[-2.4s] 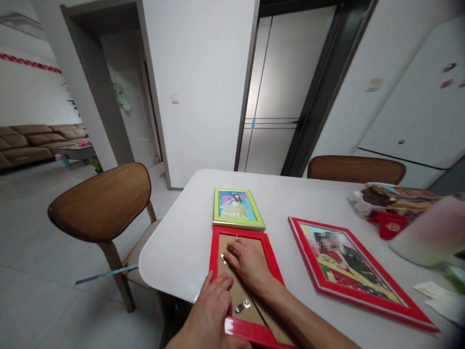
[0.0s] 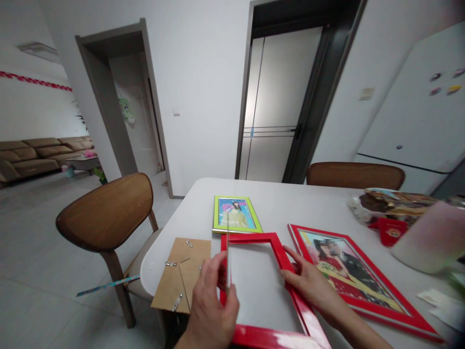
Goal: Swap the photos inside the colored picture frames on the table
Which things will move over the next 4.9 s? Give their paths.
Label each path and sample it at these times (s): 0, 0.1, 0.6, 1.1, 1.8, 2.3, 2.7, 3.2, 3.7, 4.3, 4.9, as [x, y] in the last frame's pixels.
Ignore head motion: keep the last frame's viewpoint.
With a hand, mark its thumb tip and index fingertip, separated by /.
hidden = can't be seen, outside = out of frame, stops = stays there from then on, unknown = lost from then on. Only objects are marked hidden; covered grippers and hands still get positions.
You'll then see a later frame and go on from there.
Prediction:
brown backing board of the red frame: [185, 274] [185, 274] [185, 274] [185, 274] [185, 274] [185, 274] [186, 278] [211, 278] [260, 282] stops
purple family photo with cream back: [228, 264] [217, 268] [217, 279] [213, 274] [270, 284] [260, 284] [259, 277] [259, 277] hidden hidden hidden
left hand: [227, 290]/[227, 256] [206, 285]/[203, 256] [196, 297]/[195, 277] [223, 314]/[234, 274] [241, 310]/[237, 275] [251, 338]/[253, 301] [177, 320]/[186, 279] [203, 315]/[208, 285] [254, 330]/[253, 302] outside/[256, 318] outside/[252, 321]
right hand: [281, 265]/[283, 245] [283, 267]/[283, 249] [282, 272]/[278, 257] [229, 262]/[225, 246] [280, 266]/[270, 249] [273, 264]/[270, 261] [227, 282]/[224, 266] [240, 312]/[227, 279] [290, 322]/[274, 292] [281, 271]/[276, 272] [271, 313]/[263, 315]

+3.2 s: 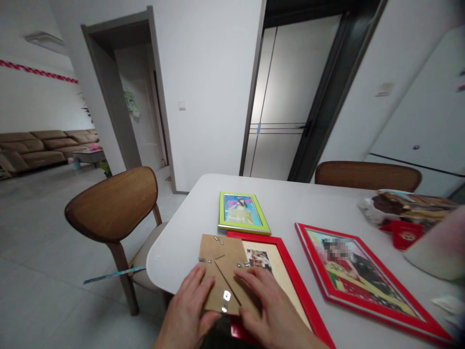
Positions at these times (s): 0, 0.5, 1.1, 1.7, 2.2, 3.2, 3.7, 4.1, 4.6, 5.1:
red picture frame: [267, 286] [267, 286] [267, 286] [267, 286] [267, 286] [264, 287] [268, 283] [307, 272] [370, 260] [358, 267]
brown backing board of the red frame: [222, 273] [270, 279] [267, 281] [267, 281] [267, 281] [261, 284] [267, 281] [306, 265] hidden hidden
purple family photo with cream back: [270, 271] hidden hidden hidden hidden hidden hidden hidden [370, 259] [357, 263]
left hand: [208, 309]/[214, 280] [260, 325]/[260, 298] outside/[262, 313] outside/[258, 317] outside/[256, 318] outside/[256, 321] [262, 330]/[257, 318] unknown
right hand: [247, 307]/[234, 274] [297, 319]/[281, 290] [288, 269]/[282, 270] [278, 310]/[270, 311] [261, 290]/[250, 286] [252, 243]/[253, 247] [278, 240]/[274, 239] [300, 274]/[274, 263] [390, 254]/[382, 240] [370, 249]/[361, 239]

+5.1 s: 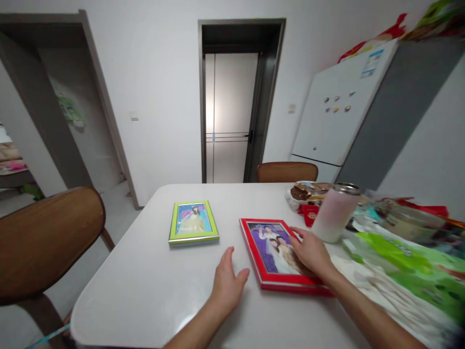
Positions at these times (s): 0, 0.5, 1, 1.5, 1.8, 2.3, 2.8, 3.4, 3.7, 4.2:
lime green picture frame: [193, 221] [194, 225] [214, 271] [200, 307] stops
blue photo of a girl in a gown: [193, 220] [194, 223] [210, 278] hidden hidden hidden hidden hidden hidden hidden
left hand: [242, 268]/[231, 246] [188, 262]/[186, 241] [199, 272]/[190, 241] [168, 310]/[161, 273] [168, 315]/[164, 276] stops
right hand: [284, 235]/[280, 227] [213, 234]/[214, 229] [224, 301]/[225, 264] outside/[160, 346] [193, 326]/[183, 309] [219, 279]/[214, 279] [191, 261]/[191, 264] [173, 298]/[175, 298] [182, 302]/[176, 297] [196, 335]/[191, 327]

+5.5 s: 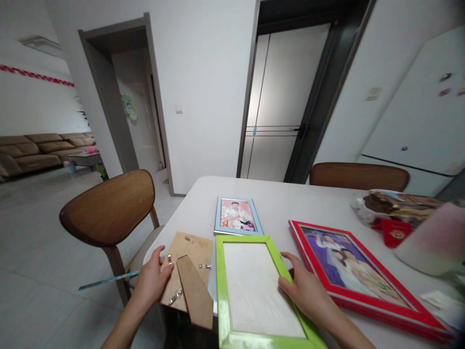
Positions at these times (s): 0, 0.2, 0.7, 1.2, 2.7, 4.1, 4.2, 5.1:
brown backing board of the green frame: [187, 275] [186, 275] [180, 270] [180, 270] [180, 270] [188, 273] [189, 271] [259, 282]
blue photo of a girl in a gown: [258, 289] [259, 287] [221, 266] [210, 276] [266, 286] [260, 288] [260, 288] hidden
left hand: [171, 262]/[167, 247] [197, 272]/[192, 249] [216, 279]/[216, 251] [190, 294]/[190, 274] [236, 312]/[236, 277] [166, 305]/[176, 271] [169, 302]/[179, 271] [256, 333]/[252, 296]
right hand: [284, 276]/[280, 252] [287, 274]/[283, 247] [281, 266]/[284, 244] [283, 275]/[278, 259] [278, 267]/[266, 249] [197, 303]/[197, 272] [190, 310]/[190, 274] [281, 295]/[269, 281]

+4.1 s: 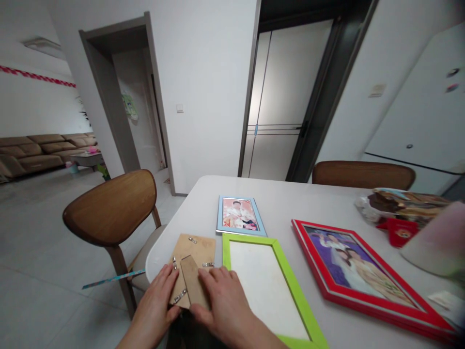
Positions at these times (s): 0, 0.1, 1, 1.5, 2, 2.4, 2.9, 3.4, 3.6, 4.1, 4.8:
lime green picture frame: [266, 290] [266, 290] [266, 290] [266, 290] [266, 290] [266, 290] [261, 285] [262, 292] [259, 288] [263, 289] [343, 252]
brown backing board of the green frame: [192, 272] [193, 271] [263, 282] [259, 280] [259, 280] [259, 280] [259, 283] [260, 289] [256, 282] [262, 284] hidden
blue photo of a girl in a gown: [264, 288] [264, 288] hidden hidden hidden hidden hidden hidden hidden hidden [340, 246]
left hand: [169, 304]/[179, 271] [172, 302]/[182, 271] [260, 334]/[256, 296] outside/[256, 300] outside/[254, 310] outside/[253, 319] outside/[250, 325] outside/[248, 322] outside/[246, 323] outside/[260, 324] [328, 271]/[282, 229]
right hand: [201, 303]/[201, 272] [194, 310]/[193, 274] [285, 295]/[273, 281] [283, 275]/[277, 277] [254, 274]/[246, 274] [242, 287]/[238, 285] [248, 241]/[250, 245] [251, 245]/[249, 247] [266, 298]/[254, 300] [291, 296]/[277, 275] [375, 265]/[362, 246]

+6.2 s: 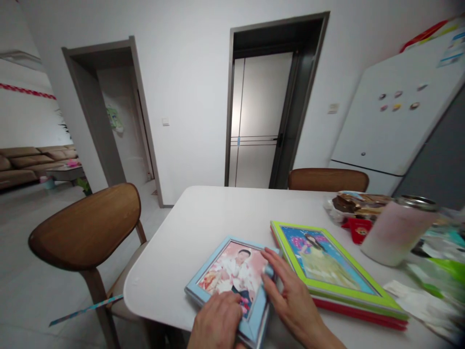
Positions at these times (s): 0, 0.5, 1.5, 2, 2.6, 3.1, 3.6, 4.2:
light blue picture frame: [234, 282] [217, 272] [215, 277] stops
brown backing board of the blue frame: hidden [219, 268] [226, 277] [226, 277] [226, 277] [226, 277] [225, 275] [207, 269]
left hand: [241, 333]/[247, 313] [197, 298]/[186, 272] [217, 331]/[217, 305] [218, 330]/[217, 297] [221, 334]/[221, 302] [223, 332]/[223, 300] [225, 329]/[223, 306] [193, 269]/[188, 256]
right hand: [264, 274]/[259, 252] [228, 294]/[223, 272] [228, 309]/[222, 310] [235, 284]/[229, 281] [233, 270]/[227, 267] [210, 272]/[210, 273] [235, 282]/[234, 272] [228, 279]/[225, 265]

